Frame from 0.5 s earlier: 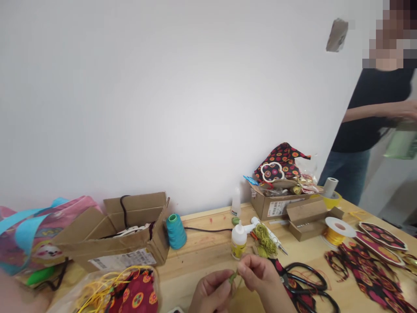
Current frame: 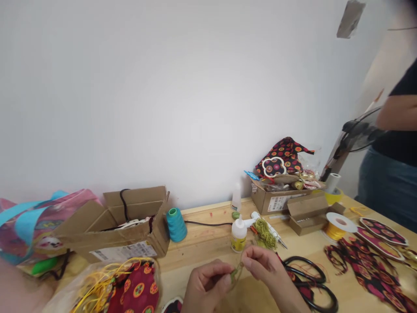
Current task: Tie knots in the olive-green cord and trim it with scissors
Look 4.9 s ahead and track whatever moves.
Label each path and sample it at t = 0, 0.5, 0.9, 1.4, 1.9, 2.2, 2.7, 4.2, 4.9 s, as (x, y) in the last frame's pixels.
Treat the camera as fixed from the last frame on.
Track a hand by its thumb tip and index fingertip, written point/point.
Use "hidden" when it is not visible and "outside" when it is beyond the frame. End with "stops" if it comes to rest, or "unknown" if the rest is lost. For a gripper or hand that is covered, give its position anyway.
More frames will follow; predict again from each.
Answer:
left hand: (234, 277)/(231, 271) (237, 282)/(239, 279) (235, 281)/(241, 281) (236, 280)/(239, 277) (235, 276)/(238, 276) (233, 277)/(237, 275) (234, 280)/(235, 279) (233, 275)/(234, 275) (231, 271)/(236, 288)
right hand: (240, 258)/(245, 269) (244, 255)/(249, 267) (241, 267)/(248, 277) (244, 259)/(249, 271) (239, 262)/(242, 271) (237, 266)/(240, 276) (237, 266)/(242, 278) (236, 268)/(242, 276) (231, 268)/(237, 279)

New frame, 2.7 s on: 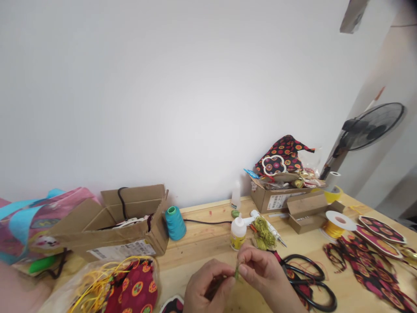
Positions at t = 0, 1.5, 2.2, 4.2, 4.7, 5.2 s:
left hand: (233, 278)/(234, 277) (232, 273)/(233, 273) (231, 269)/(235, 286) unknown
right hand: (237, 265)/(241, 276) (235, 267)/(241, 274) (230, 266)/(236, 277) (242, 266)/(236, 273) (245, 269)/(239, 276) (240, 268)/(242, 277)

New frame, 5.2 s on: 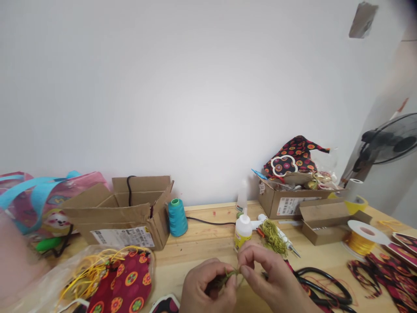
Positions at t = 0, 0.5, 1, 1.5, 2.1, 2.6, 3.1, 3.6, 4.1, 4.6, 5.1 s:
olive-green cord: (232, 274) (232, 275) (237, 276) (235, 283) (237, 275) (238, 276) (239, 277) (239, 275) (238, 273) (239, 272) (236, 269)
left hand: (233, 275)/(240, 286) (233, 279)/(238, 285) (239, 279)/(242, 283) (236, 291)/(241, 293) (238, 281)/(243, 276) (239, 276)/(238, 297) (241, 274)/(243, 293) (238, 271)/(235, 296) (240, 273)/(242, 291) (241, 274)/(239, 292) (237, 267)/(236, 288)
right hand: (242, 266)/(245, 276) (240, 272)/(248, 283) (244, 271)/(251, 280) (253, 281)/(258, 288) (242, 258)/(249, 274) (248, 261)/(253, 272) (248, 260)/(256, 270) (247, 259)/(254, 271) (242, 256)/(247, 273) (243, 256)/(250, 272) (240, 260)/(241, 271)

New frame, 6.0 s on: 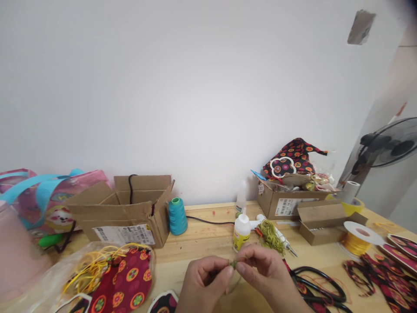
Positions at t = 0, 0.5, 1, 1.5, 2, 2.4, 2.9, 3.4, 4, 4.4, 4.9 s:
left hand: (237, 266)/(237, 277) (234, 267)/(238, 277) (233, 268)/(240, 278) (233, 270)/(239, 274) (232, 269)/(237, 271) (229, 269)/(235, 272) (230, 269)/(236, 271) (230, 267)/(234, 267) (233, 271)/(235, 269) (234, 268)/(232, 267) (238, 271)/(234, 268)
right hand: (236, 263)/(237, 270) (238, 257)/(237, 269) (238, 262)/(234, 269) (238, 263)/(235, 270) (240, 264)/(237, 263) (245, 264)/(238, 265) (241, 258)/(241, 268) (242, 253)/(243, 263) (238, 256)/(244, 267) (238, 256)/(240, 265) (241, 253)/(244, 267)

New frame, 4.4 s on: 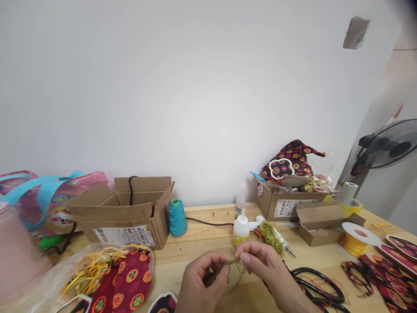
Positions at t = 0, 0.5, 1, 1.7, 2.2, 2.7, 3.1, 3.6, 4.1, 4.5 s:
left hand: (233, 268)/(232, 268) (237, 272)/(233, 269) (235, 265)/(238, 276) (230, 267)/(236, 275) (232, 264)/(238, 281) (229, 263)/(234, 273) (226, 267)/(232, 268) (228, 265)/(233, 272) stops
right hand: (237, 257)/(239, 265) (240, 254)/(243, 267) (247, 251)/(250, 265) (244, 251)/(250, 264) (244, 255)/(249, 268) (243, 254)/(248, 267) (243, 250)/(245, 262) (237, 260)/(236, 269) (239, 257)/(236, 253) (233, 261)/(234, 269)

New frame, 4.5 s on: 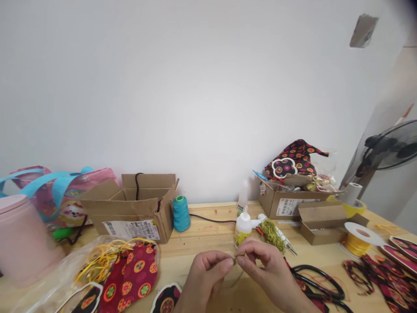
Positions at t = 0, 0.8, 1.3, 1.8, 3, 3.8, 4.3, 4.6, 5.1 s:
olive-green cord: (235, 260) (225, 269) (227, 265) (227, 264) (228, 265) (229, 264) (233, 262) stops
left hand: (234, 256)/(235, 267) (234, 266)/(238, 271) (232, 262)/(236, 265) (232, 264)/(233, 268) (234, 268)/(234, 272) (232, 267)/(228, 270) (236, 266)/(229, 271) (231, 260)/(233, 270) (234, 257)/(236, 270)
right hand: (236, 255)/(236, 263) (242, 260)/(238, 269) (242, 256)/(240, 266) (243, 260)/(241, 266) (242, 255)/(240, 261) (236, 258)/(243, 266) (237, 251)/(244, 263) (251, 237)/(254, 253) (240, 245)/(244, 264)

